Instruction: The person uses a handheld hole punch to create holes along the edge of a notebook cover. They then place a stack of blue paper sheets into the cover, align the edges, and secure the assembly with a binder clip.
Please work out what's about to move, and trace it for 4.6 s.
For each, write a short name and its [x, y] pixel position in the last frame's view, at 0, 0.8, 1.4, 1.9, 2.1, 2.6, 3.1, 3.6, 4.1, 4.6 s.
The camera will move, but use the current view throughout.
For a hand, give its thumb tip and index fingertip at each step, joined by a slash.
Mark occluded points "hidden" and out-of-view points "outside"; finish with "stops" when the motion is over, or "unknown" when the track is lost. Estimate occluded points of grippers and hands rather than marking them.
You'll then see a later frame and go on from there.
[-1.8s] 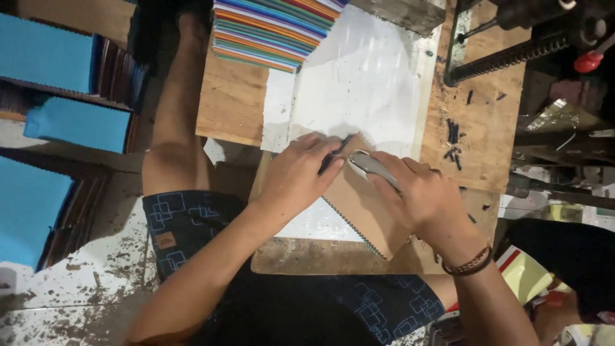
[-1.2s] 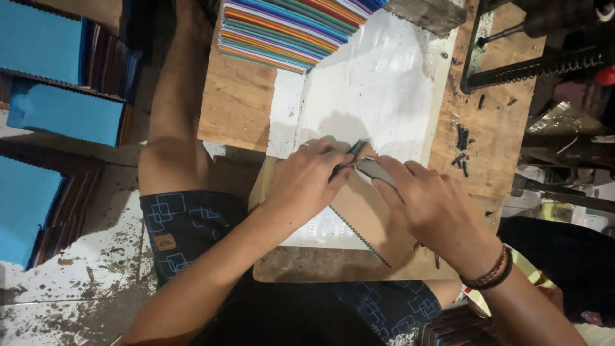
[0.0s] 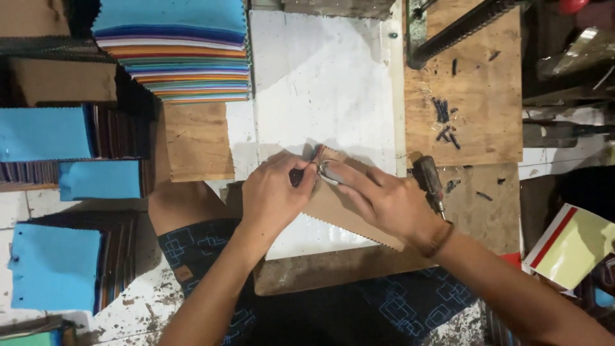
grey plier-style staple remover: [335, 175] [350, 182] [345, 172] [347, 185] [346, 184] [351, 178] [362, 190] [364, 193] [371, 201] [345, 179]
tan-topped swatch bundle with zigzag edges: [349, 204] [356, 217] [351, 215] [354, 219] [354, 219] [353, 219] [369, 221] [366, 222] [356, 212] [351, 208]
left hand: [313, 167]/[305, 169] [313, 174]/[307, 169] [312, 171]/[305, 168] [311, 173]/[305, 169] [310, 174]/[306, 171] [315, 177]/[319, 164] [323, 181]/[321, 174] [323, 176]/[319, 176] [315, 175]/[325, 163] [307, 174]/[313, 159]
right hand: [341, 190]/[333, 169] [341, 191]/[331, 170] [343, 181]/[336, 159] [339, 193]/[327, 173] [336, 190]/[323, 171] [349, 187]/[342, 164] [359, 200]/[354, 178] [357, 196]/[354, 174] [372, 212]/[368, 188] [348, 191]/[349, 170]

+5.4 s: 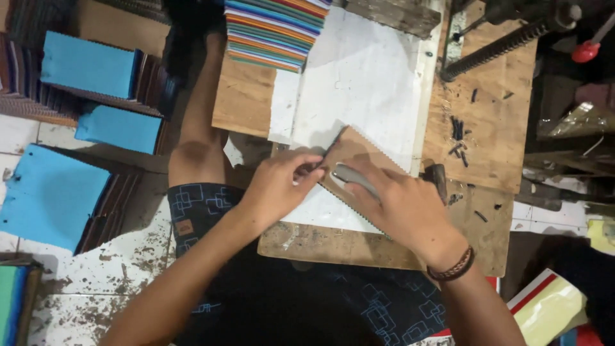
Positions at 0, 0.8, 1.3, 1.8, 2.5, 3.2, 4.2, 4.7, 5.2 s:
grey plier-style staple remover: [356, 179] [338, 171] [339, 175] [335, 179] [346, 176] [346, 185] [347, 179] [459, 187] [478, 223]
tan-topped swatch bundle with zigzag edges: [370, 180] [377, 181] [374, 178] [371, 180] [371, 180] [369, 179] [373, 180] [371, 180] [374, 153]
left hand: [320, 174]/[318, 160] [316, 170]/[320, 162] [318, 164]/[318, 165] [317, 164]/[318, 164] [317, 164]/[314, 169] [316, 167]/[316, 165] [319, 178]/[323, 166] [317, 177]/[325, 165] [355, 73]/[365, 49]
right hand: [353, 190]/[349, 166] [336, 177]/[340, 167] [337, 185]/[343, 169] [334, 188]/[340, 172] [333, 183]/[330, 170] [345, 187]/[338, 171] [340, 185]/[341, 164] [449, 181]/[452, 159] [487, 209]/[491, 200]

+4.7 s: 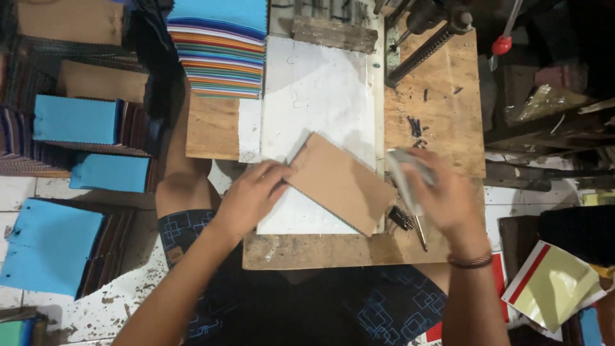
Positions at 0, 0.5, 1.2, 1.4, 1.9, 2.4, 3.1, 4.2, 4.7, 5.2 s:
grey plier-style staple remover: [410, 176] [450, 209] [454, 211] stops
tan-topped swatch bundle with zigzag edges: [340, 183] [340, 159] [340, 159] [343, 158] [345, 151] [343, 150] [343, 150] [343, 150] [343, 150] hidden
blue-topped swatch bundle with zigzag edges: [76, 119] [76, 119] [76, 119] [76, 119] [76, 119] [76, 119] [76, 119] [59, 104] [264, 225] [362, 167]
left hand: [286, 187]/[292, 175] [309, 90]/[314, 68] [329, 224]/[335, 205] [324, 217]/[330, 203] [321, 209]/[329, 195] [204, 215]/[216, 199] [51, 135]/[37, 131] [60, 102]/[44, 89] [221, 257]/[230, 225] [376, 114]/[364, 97]
right hand: [400, 172]/[401, 152] [453, 194]/[458, 186] [366, 217]/[363, 203] [362, 211]/[361, 204] [362, 206]/[364, 201] [334, 205]/[340, 193] [216, 210]/[210, 207] [204, 219]/[199, 214] [273, 250]/[293, 188] [371, 189]/[364, 164]

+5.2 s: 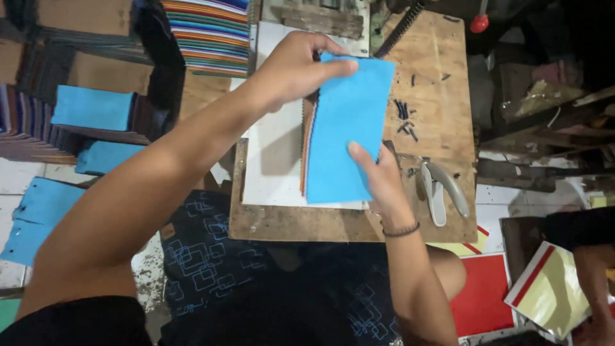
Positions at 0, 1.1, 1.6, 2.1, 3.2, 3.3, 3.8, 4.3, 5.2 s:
blue-topped swatch bundle with zigzag edges: [347, 130] [339, 126] [342, 123] [336, 124] [338, 120] [340, 120] [340, 126] [338, 117] [342, 118]
left hand: [353, 66]/[346, 57] [331, 73]/[323, 66] [339, 69]/[333, 79] unknown
right hand: [353, 147]/[350, 131] [349, 140]/[354, 149] [361, 143]/[366, 146] [359, 142]/[365, 145] [359, 94]/[371, 84] [363, 94]/[373, 84] [372, 101]/[380, 85] [358, 177]/[358, 164] [365, 179]/[369, 163]

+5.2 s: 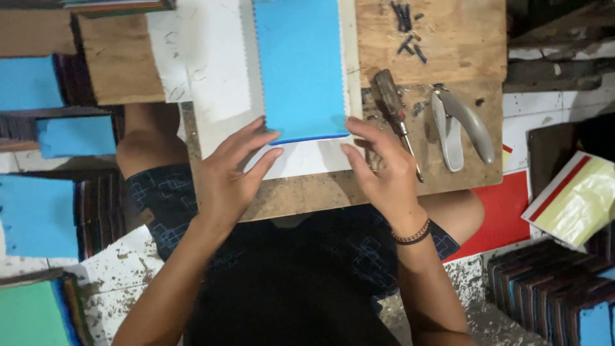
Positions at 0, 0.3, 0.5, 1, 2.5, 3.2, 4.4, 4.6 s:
blue-topped swatch bundle with zigzag edges: [302, 62] [297, 65] [290, 67] [286, 62] [283, 58] [283, 57] [286, 58] [287, 62]
left hand: [279, 152]/[273, 131] [273, 152]/[265, 128] [263, 161]/[250, 120] [248, 167]/[236, 125] [255, 155]/[250, 117] [257, 151]/[255, 115] [267, 141]/[266, 116] [256, 151]/[253, 118]
right hand: [348, 143]/[349, 124] [334, 142]/[331, 131] [321, 146]/[323, 128] [293, 138]/[290, 121] [287, 139]/[289, 117] [278, 138]/[283, 110] [281, 139]/[279, 111] [280, 144]/[280, 112]

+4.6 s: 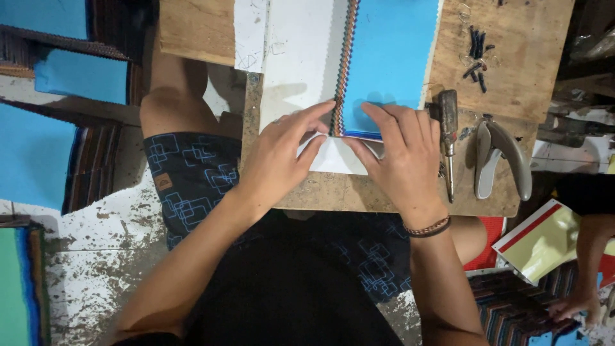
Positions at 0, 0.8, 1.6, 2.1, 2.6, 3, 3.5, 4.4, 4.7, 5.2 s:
left hand: [323, 140]/[336, 107] [331, 152]/[346, 102] [344, 146]/[355, 118] [348, 146]/[355, 125] [351, 141]/[355, 124] [355, 149]/[355, 122] [384, 39]/outside [362, 51]/[333, 4] [365, 37]/outside [362, 43]/outside
right hand: [346, 138]/[364, 107] [377, 130]/[372, 103] [391, 144]/[393, 120] [416, 152]/[419, 130] [403, 144]/[409, 135] [453, 125]/[444, 106] [504, 30]/[463, 8] [422, 38]/[444, 6] [437, 16]/outside [432, 7]/outside

